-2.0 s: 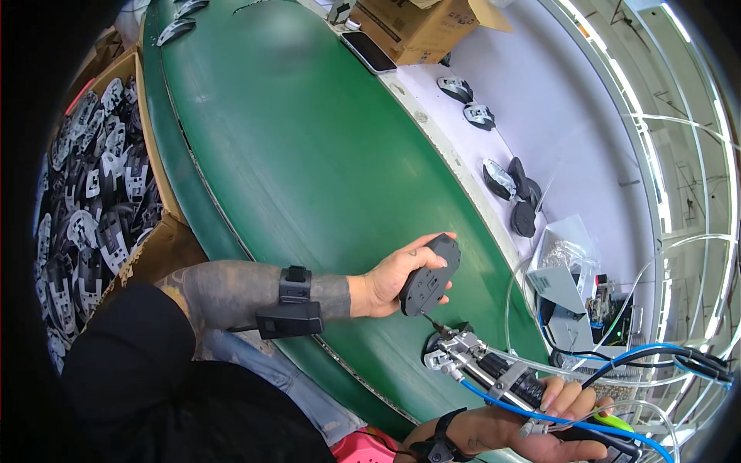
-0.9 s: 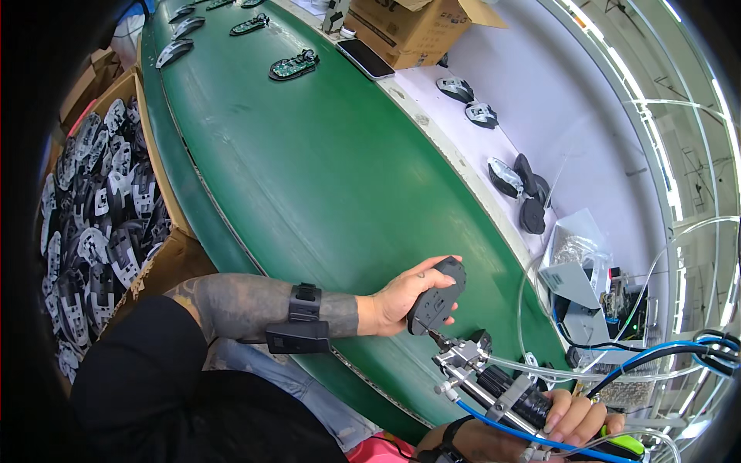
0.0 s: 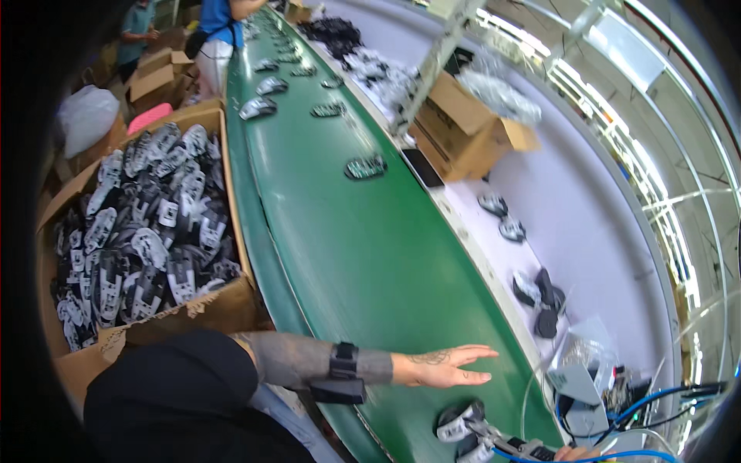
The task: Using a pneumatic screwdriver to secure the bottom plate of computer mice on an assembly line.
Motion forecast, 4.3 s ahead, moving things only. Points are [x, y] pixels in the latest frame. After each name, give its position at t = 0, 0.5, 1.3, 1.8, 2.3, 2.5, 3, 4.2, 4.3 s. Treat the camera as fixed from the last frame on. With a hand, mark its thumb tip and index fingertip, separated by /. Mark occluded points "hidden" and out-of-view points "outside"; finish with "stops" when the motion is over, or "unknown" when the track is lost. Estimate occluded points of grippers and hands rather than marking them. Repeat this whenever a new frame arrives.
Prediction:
pneumatic screwdriver: [530, 451] [536, 441] [543, 426] [524, 423] [551, 436] [561, 440] [584, 449] [555, 446] [555, 445]
black and silver mouse top shell: hidden hidden hidden [357, 217] [388, 172] [383, 177] [412, 223] [447, 390] [446, 390]
black mouse bottom plate with circuit board: [366, 168] [366, 168] [366, 168] [366, 168] hidden hidden hidden [452, 391] [451, 391]
left hand: [487, 375]/[494, 357] [451, 197]/[446, 198] [199, 203]/[201, 191] [350, 212]/[351, 192] [392, 189]/[396, 173] [387, 186]/[388, 172] [413, 231]/[419, 214] [470, 363]/[482, 376] [471, 362]/[483, 376]
right hand: outside/[587, 452] outside/[621, 435] [619, 440]/[624, 423] [613, 441]/[622, 426] [616, 447]/[625, 435] [613, 448]/[628, 439] [610, 439]/[616, 423] outside/[617, 443] outside/[616, 442]

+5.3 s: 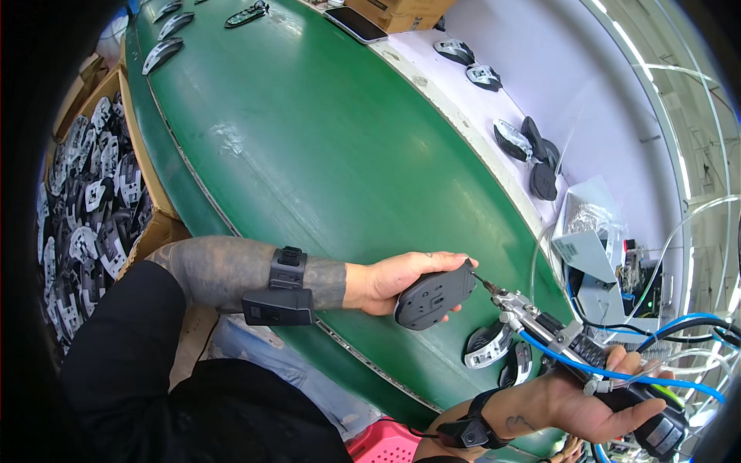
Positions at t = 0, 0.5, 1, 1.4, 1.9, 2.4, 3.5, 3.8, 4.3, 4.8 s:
pneumatic screwdriver: [585, 357] [561, 370] [547, 378] [541, 376] [537, 395] [525, 372] [594, 418] [560, 418] hidden hidden
black and silver mouse top shell: [432, 292] [435, 248] [440, 245] [442, 256] [440, 263] [440, 271] [487, 339] stops
black mouse bottom plate with circuit board: [435, 296] [435, 251] [438, 246] [438, 258] [435, 266] [435, 271] hidden hidden hidden hidden
left hand: [459, 258]/[475, 273] [452, 215]/[460, 217] [450, 212]/[467, 210] [452, 223]/[471, 221] [454, 231]/[461, 231] [453, 238]/[464, 238] [462, 253]/[454, 226] [453, 276]/[449, 252] [433, 318]/[437, 309] [425, 351]/[431, 338]
right hand: [659, 403]/[663, 360] [656, 437]/[676, 401] [639, 444]/[667, 407] [636, 437]/[669, 395] outside/[673, 426] [631, 445]/[668, 394] [616, 432]/[637, 383] [585, 424]/[599, 380] [570, 300]/[579, 273] [471, 375]/[526, 308]

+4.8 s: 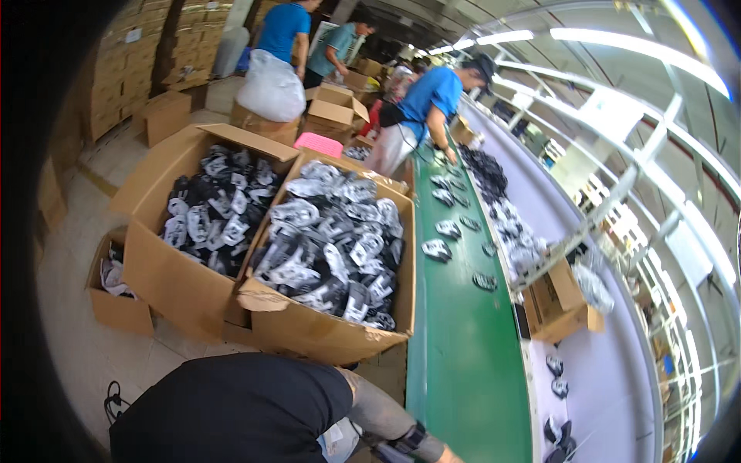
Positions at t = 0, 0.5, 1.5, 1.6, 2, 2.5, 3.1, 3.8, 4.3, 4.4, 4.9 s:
left hand: outside outside outside outside outside outside [482, 428]/[496, 423] [473, 443]/[491, 443] outside/[488, 462] outside/[484, 462] [494, 447]/[502, 444]
right hand: outside [495, 462]/[529, 453] [508, 452]/[540, 447] [508, 452]/[541, 447] [510, 461]/[543, 458] outside outside outside outside outside outside

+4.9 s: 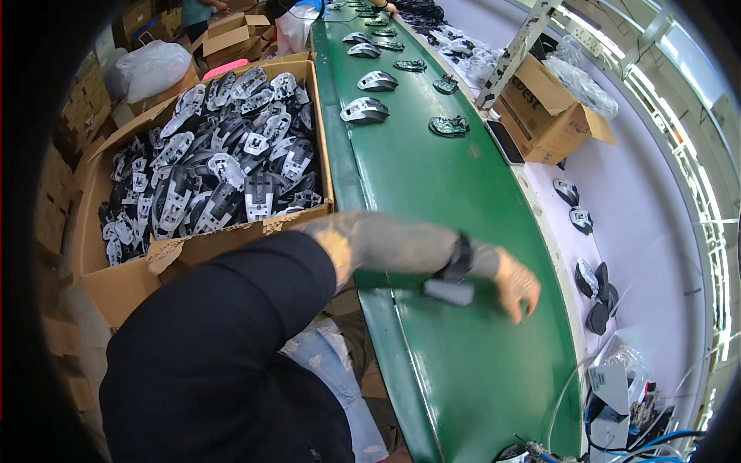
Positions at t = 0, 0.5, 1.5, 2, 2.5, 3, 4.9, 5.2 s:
pneumatic screwdriver: [556, 457] outside outside outside stops
left hand: [514, 320]/[525, 312] [562, 204]/[562, 198] [492, 351]/[511, 340] [491, 353]/[509, 342] unknown
right hand: outside outside [527, 462]/outside outside [525, 461]/outside outside outside outside

